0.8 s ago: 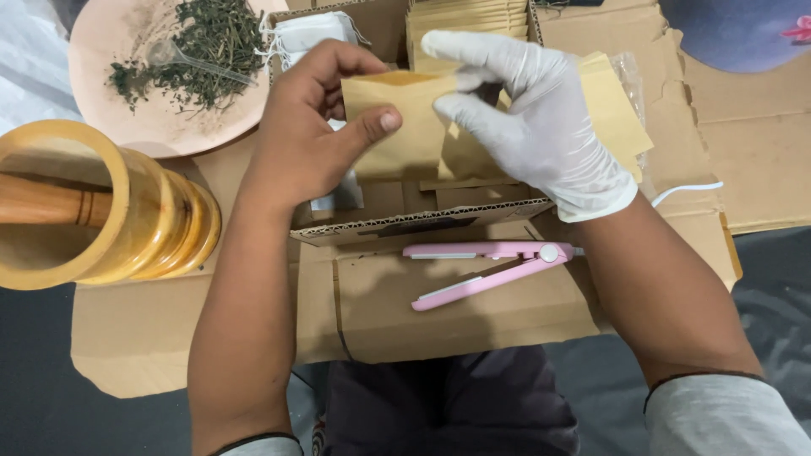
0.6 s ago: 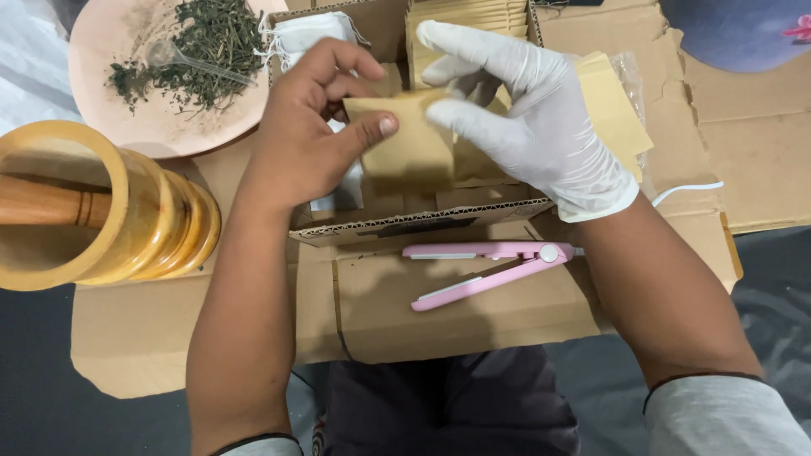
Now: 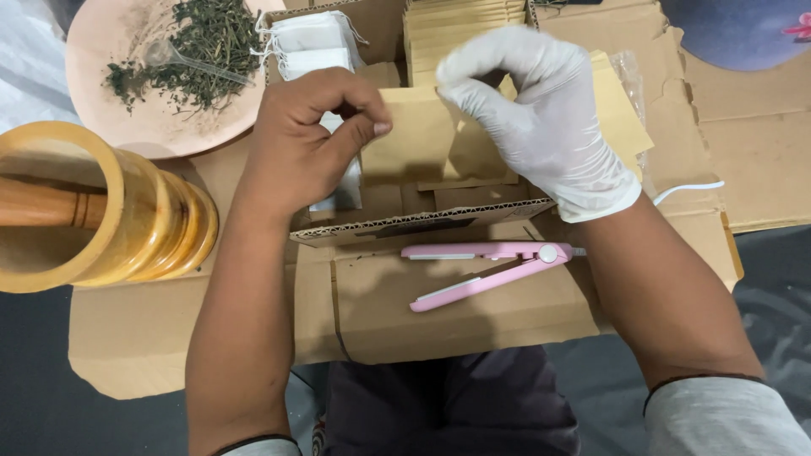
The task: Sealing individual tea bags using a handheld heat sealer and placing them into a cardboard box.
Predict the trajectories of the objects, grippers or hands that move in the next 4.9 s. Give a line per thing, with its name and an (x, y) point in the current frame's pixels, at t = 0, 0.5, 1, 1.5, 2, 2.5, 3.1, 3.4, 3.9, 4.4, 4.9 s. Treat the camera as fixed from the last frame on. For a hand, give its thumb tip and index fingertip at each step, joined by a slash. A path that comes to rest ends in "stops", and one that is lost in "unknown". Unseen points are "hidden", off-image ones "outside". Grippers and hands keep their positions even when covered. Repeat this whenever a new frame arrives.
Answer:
brown paper sachet: (408, 134) (411, 130) (412, 139) (411, 147) (410, 144) (412, 140) (417, 147) (417, 150) (411, 146) stops
pink handheld heat sealer: (492, 263) (492, 263) (492, 263) (492, 263) (492, 263) (492, 263) (496, 267) (529, 310) (480, 72) (470, 96) (473, 96)
left hand: (387, 111)/(382, 115) (382, 109)/(377, 87) (397, 113)/(389, 107) (396, 126)/(378, 126) (390, 121)/(379, 112) (395, 142)/(374, 143) (396, 146)/(362, 156) (395, 148)/(369, 157) (395, 142)/(380, 148) (391, 141)/(392, 139) (395, 141)/(389, 140)
right hand: (443, 84)/(448, 69) (439, 91)/(442, 79) (428, 106)/(429, 97) (426, 115)/(436, 110) (427, 114)/(442, 116) (439, 102)/(444, 75) (474, 307)/(475, 246) (509, 322)/(498, 288) (437, 115)/(457, 22) (424, 134)/(447, 62) (429, 129)/(455, 61)

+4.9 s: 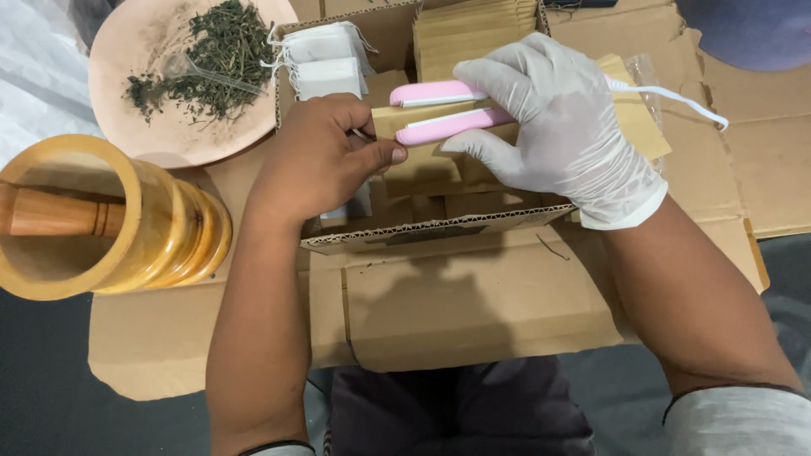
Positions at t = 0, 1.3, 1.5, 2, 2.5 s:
left hand: (405, 151)/(398, 149) (407, 156)/(401, 140) (407, 156)/(393, 149) (408, 158)/(387, 155) (413, 162)/(393, 129)
right hand: (438, 139)/(463, 71) (444, 130)/(485, 109) (445, 128)/(486, 111) (446, 127)/(492, 117) (444, 131)/(492, 116)

